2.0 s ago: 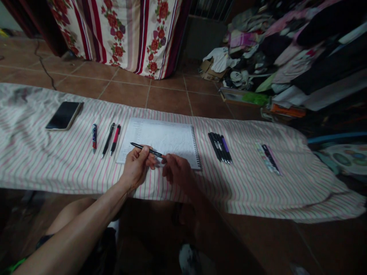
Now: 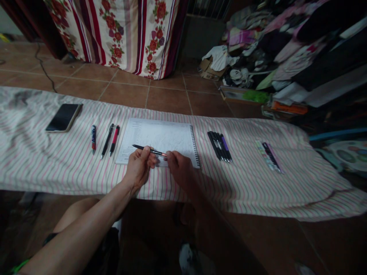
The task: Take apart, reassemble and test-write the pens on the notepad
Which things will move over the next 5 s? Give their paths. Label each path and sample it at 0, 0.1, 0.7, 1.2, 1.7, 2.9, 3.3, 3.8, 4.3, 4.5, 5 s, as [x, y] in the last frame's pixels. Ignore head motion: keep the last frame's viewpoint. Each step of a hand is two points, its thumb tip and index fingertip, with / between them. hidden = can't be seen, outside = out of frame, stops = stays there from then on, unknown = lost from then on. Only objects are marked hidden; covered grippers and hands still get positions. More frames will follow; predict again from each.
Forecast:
black and rose-gold pen: [153, 151] [153, 151] [155, 150] [156, 153] [156, 153] [157, 153] [158, 149] [171, 150] [196, 148] [183, 153] [172, 156]
left hand: [153, 143]/[153, 151] [153, 144]/[154, 152] [154, 142]/[153, 153] [156, 147]/[156, 156] [157, 146]/[157, 154] [156, 147]/[157, 155] [155, 144]/[156, 150] [162, 143]/[166, 151] [172, 191]/[179, 185] [169, 186]/[174, 177] [160, 185]/[163, 173]
right hand: [167, 152]/[165, 161] [168, 151]/[165, 162] [165, 155]/[161, 154] [166, 156]/[164, 162] [167, 155]/[165, 162] [167, 152]/[165, 163] [165, 151]/[165, 154] [170, 144]/[165, 143] [183, 140]/[186, 144] [171, 145]/[168, 146] [156, 152]/[157, 151]

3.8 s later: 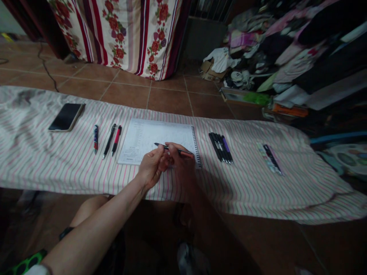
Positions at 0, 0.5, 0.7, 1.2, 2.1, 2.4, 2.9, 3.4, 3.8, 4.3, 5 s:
black and rose-gold pen: [174, 150] [199, 149] [185, 154] [174, 157] [170, 157] [169, 156] [170, 157] [170, 157] [170, 156] [172, 155] [178, 151]
left hand: [164, 144]/[168, 152] [174, 192]/[180, 186] [171, 187]/[176, 178] [162, 186]/[165, 174] [154, 182]/[156, 172] [154, 182]/[155, 172] [154, 182]/[155, 172] [154, 182]/[156, 172] [155, 182]/[155, 171] [154, 182]/[156, 171] [157, 179]/[156, 172]
right hand: [172, 145]/[167, 144] [186, 142]/[189, 145] [173, 146]/[171, 147] [158, 153]/[159, 152] [156, 155]/[157, 157] [154, 155]/[157, 157] [157, 154]/[158, 156] [156, 155]/[159, 158] [156, 156]/[158, 159] [157, 155]/[159, 158] [163, 149]/[166, 150]

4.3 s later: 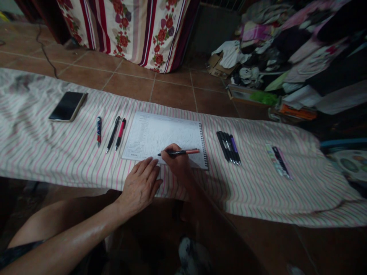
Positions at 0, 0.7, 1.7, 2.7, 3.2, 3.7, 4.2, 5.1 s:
black and rose-gold pen: [179, 153] [186, 149] [266, 152] [239, 151] [238, 152] [241, 150] stops
blue pen with red grip: [99, 131] [99, 131] [99, 131] [99, 131] [99, 131] [99, 131] [98, 129] [114, 125]
left hand: [159, 179]/[161, 168] [162, 176]/[162, 169] [183, 181]/[187, 173] [184, 180]/[187, 174] [182, 179]/[186, 173] [161, 152]/[164, 144] [101, 131]/[101, 129] [114, 129]/[113, 124]
right hand: [162, 152]/[165, 154] [170, 146]/[173, 147] [255, 158]/[258, 153] [244, 159]/[240, 155] [245, 156]/[242, 153] [195, 150]/[192, 145] [180, 151]/[177, 148] [182, 149]/[178, 146]

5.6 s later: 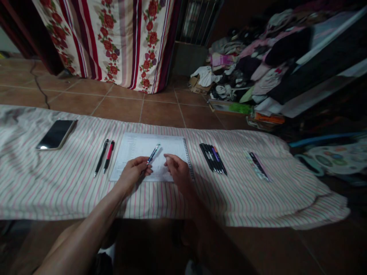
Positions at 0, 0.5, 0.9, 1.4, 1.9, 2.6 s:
blue pen with red grip: [151, 157] [163, 165] [162, 168] [147, 153] [145, 155] [156, 163]
right hand: [167, 158]/[163, 156] [171, 154]/[170, 161] [171, 153]/[169, 162] [169, 155]/[163, 159] [165, 158]/[165, 157] [171, 159]/[169, 157]

